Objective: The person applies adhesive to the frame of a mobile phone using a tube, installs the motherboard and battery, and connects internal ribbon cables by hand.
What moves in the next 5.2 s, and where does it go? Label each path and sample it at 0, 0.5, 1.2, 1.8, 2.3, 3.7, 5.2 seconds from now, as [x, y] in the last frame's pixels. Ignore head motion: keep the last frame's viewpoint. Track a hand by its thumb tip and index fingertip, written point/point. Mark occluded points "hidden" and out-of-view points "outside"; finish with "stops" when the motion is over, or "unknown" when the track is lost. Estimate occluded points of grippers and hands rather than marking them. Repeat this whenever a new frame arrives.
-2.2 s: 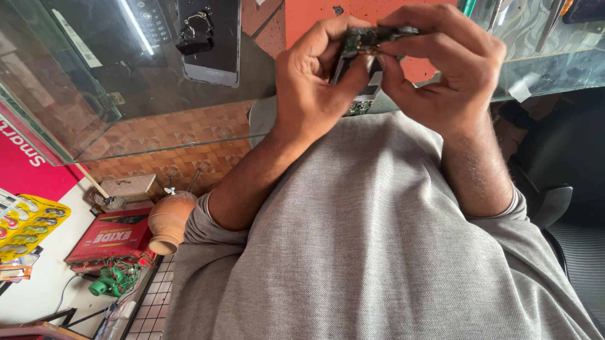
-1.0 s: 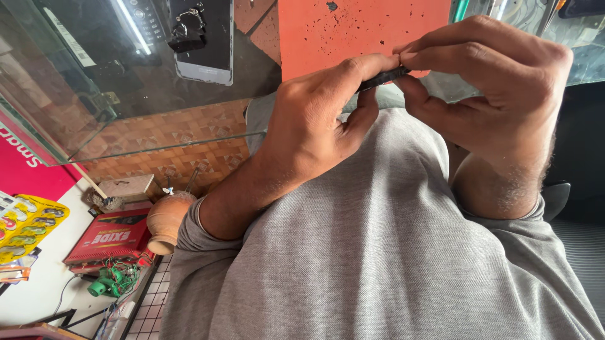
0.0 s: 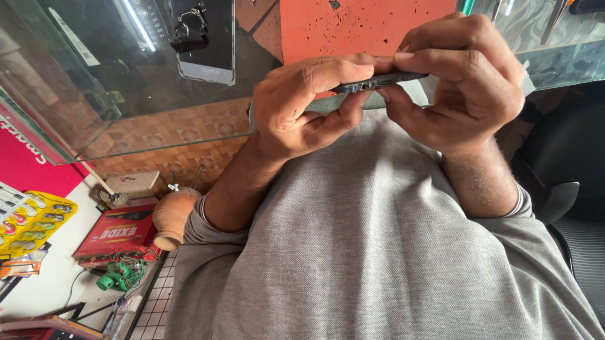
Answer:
open phone frame with circuit boards and orange ribbon cable: [376, 84] [378, 93] [379, 89] [383, 89] [389, 89] [381, 88] [371, 69]
left hand: [368, 91]/[362, 67] [370, 101]/[366, 80] [373, 92]/[362, 74] [370, 95]/[370, 76] [370, 95]/[376, 80] [375, 96]/[372, 78] [363, 81]/[363, 52]
right hand: [370, 81]/[404, 52] [382, 87]/[407, 66] [377, 89]/[406, 67] [382, 92]/[409, 66] [383, 84]/[410, 68] [350, 107]/[381, 93] [379, 67]/[414, 48]

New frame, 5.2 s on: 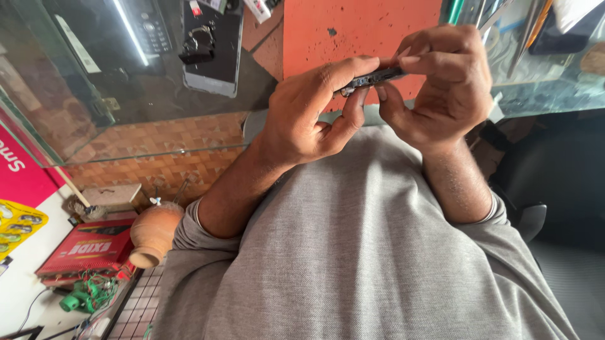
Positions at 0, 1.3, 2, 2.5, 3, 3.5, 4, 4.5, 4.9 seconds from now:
open phone frame with circuit boards and orange ribbon cable: [371, 80] [350, 122] [357, 208] [354, 226] [366, 236] [360, 217] [356, 217] [355, 221] [357, 213]
left hand: [362, 91]/[365, 64] [346, 82]/[360, 30] [361, 164]/[394, 119] [346, 193]/[385, 156] [350, 216]/[382, 171] [352, 190]/[381, 135] [335, 211]/[356, 157] [340, 207]/[354, 172] [344, 192]/[376, 155]
right hand: [377, 79]/[408, 64] [365, 82]/[371, 75] [385, 158]/[394, 165] [375, 195]/[400, 183] [385, 180]/[398, 193] [389, 156]/[405, 176] [390, 161]/[410, 165] [380, 173]/[399, 176] [371, 178]/[403, 179]

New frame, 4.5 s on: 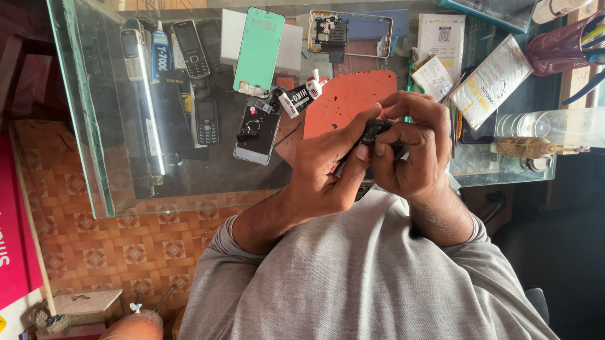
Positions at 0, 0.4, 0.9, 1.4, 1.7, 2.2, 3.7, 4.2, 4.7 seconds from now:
open phone frame with circuit boards and orange ribbon cable: [371, 156] [371, 158] [372, 156] [370, 155] [378, 158] [392, 165] stops
left hand: [362, 146]/[370, 106] [363, 145]/[377, 113] [362, 145]/[374, 113] [367, 145]/[377, 111] [371, 157]/[375, 119] [375, 170]/[384, 142] [381, 174]/[389, 143] [378, 169]/[381, 137] [383, 170]/[387, 144]
right hand: [381, 130]/[390, 129] [376, 134]/[392, 134] [367, 133]/[388, 133] [357, 139]/[386, 137] [386, 155]/[415, 132] [392, 165]/[409, 144] [399, 170]/[407, 145] [393, 169]/[402, 143] [395, 167]/[403, 145]

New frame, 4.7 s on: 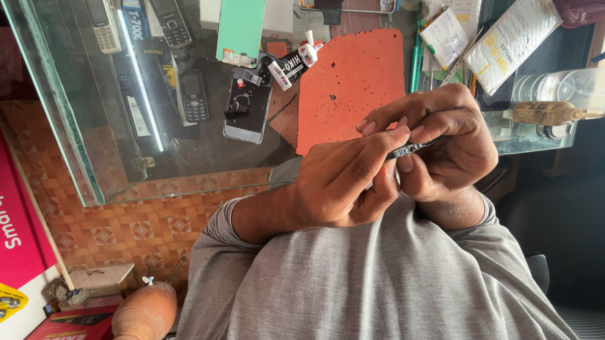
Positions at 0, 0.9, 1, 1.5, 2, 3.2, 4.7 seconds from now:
open phone frame with circuit boards and orange ribbon cable: [405, 152] [409, 157] [409, 157] [406, 155] [406, 138] [407, 127] [388, 145]
left hand: [389, 156]/[395, 128] [390, 164]/[394, 136] [389, 162]/[393, 135] [387, 164]/[395, 137] [373, 154]/[382, 111] [373, 142]/[389, 98] [363, 147]/[372, 110]
right hand: [403, 155]/[413, 128] [407, 158]/[410, 134] [405, 160]/[411, 136] [404, 155]/[412, 134] [398, 145]/[408, 117] [390, 139]/[408, 111] [400, 144]/[424, 137]

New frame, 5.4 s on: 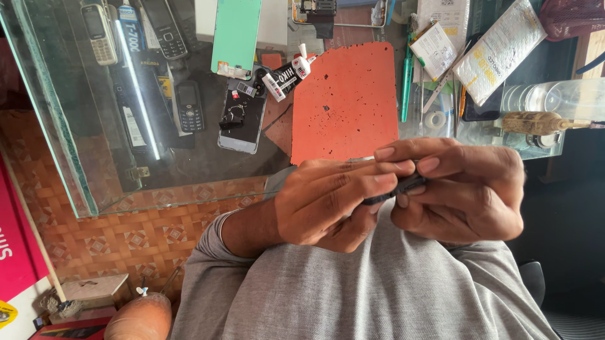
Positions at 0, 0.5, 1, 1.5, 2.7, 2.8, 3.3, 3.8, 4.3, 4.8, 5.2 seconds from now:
open phone frame with circuit boards and orange ribbon cable: [397, 189] [404, 197] [409, 197] [401, 197] [390, 178] [391, 178] [400, 180] [400, 177] [406, 169] [399, 149] [342, 122]
left hand: [371, 191]/[386, 174] [377, 197]/[393, 188] [388, 201]/[392, 198] [385, 219]/[388, 189] [391, 219]/[394, 185] [392, 217]/[391, 187] [389, 196]/[382, 171] [390, 188]/[385, 164] [379, 165]/[395, 158] [370, 153]/[378, 134] [349, 93]/[356, 77]
right hand: [388, 182]/[424, 178] [390, 205]/[427, 190] [405, 211]/[444, 178] [404, 202]/[421, 180] [413, 200]/[428, 174] [411, 197]/[426, 169] [406, 191]/[423, 166] [404, 180]/[421, 159] [407, 172]/[426, 144] [402, 150]/[411, 131] [372, 96]/[377, 83]

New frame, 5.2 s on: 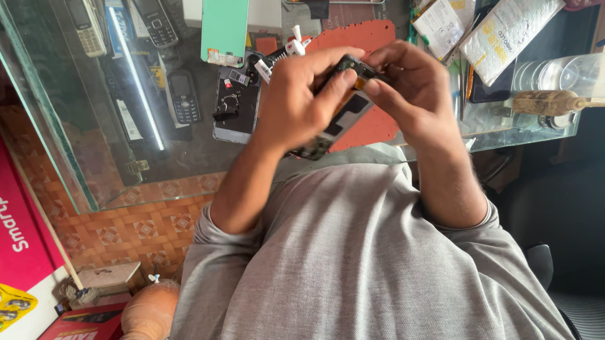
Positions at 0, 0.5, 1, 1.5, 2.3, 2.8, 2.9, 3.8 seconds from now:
open phone frame with circuit boards and orange ribbon cable: [338, 111] [331, 95] [334, 89] [332, 89] [328, 91] [320, 97] [328, 91] [327, 92]
left hand: [345, 80]/[352, 62] [350, 107]/[328, 59] [346, 113]/[347, 78] [347, 111]/[348, 75] [352, 109]/[345, 76] [353, 106]/[340, 85] [352, 112]/[346, 97] [232, 100]/[219, 97]
right hand: [369, 82]/[374, 68] [367, 84]/[370, 74] [366, 95]/[361, 82] [362, 95]/[356, 81] [383, 39]/[377, 29] [283, 51]/[278, 41] [265, 70]/[259, 61] [406, 67]/[409, 68]

